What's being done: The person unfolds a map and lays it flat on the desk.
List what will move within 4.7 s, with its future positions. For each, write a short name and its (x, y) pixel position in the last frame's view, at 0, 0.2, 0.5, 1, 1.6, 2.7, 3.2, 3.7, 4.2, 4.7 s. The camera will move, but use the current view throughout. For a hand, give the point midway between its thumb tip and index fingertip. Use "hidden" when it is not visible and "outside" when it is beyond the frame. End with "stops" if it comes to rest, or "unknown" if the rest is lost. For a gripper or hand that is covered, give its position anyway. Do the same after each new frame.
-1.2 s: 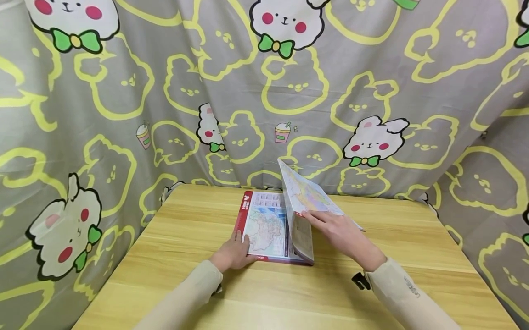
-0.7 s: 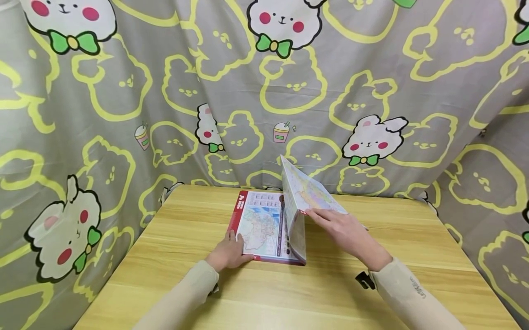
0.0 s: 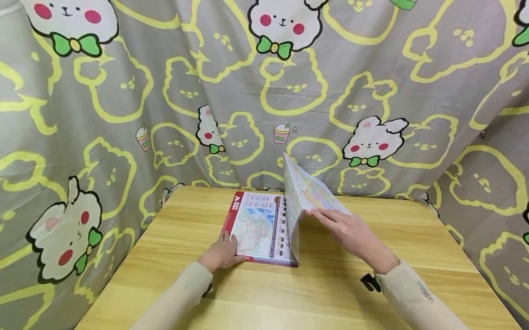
folding map with red border: (291, 220) (291, 220) (291, 218) (294, 212) (298, 210) (300, 209) (299, 211) (297, 213) (297, 216) (297, 218)
left hand: (239, 250) (237, 250) (234, 249) (227, 248) (222, 248) (216, 245) (212, 245) (208, 245) stops
right hand: (321, 220) (322, 220) (325, 221) (329, 220) (338, 223) (350, 229) (353, 234) (353, 237) (353, 241) (356, 247)

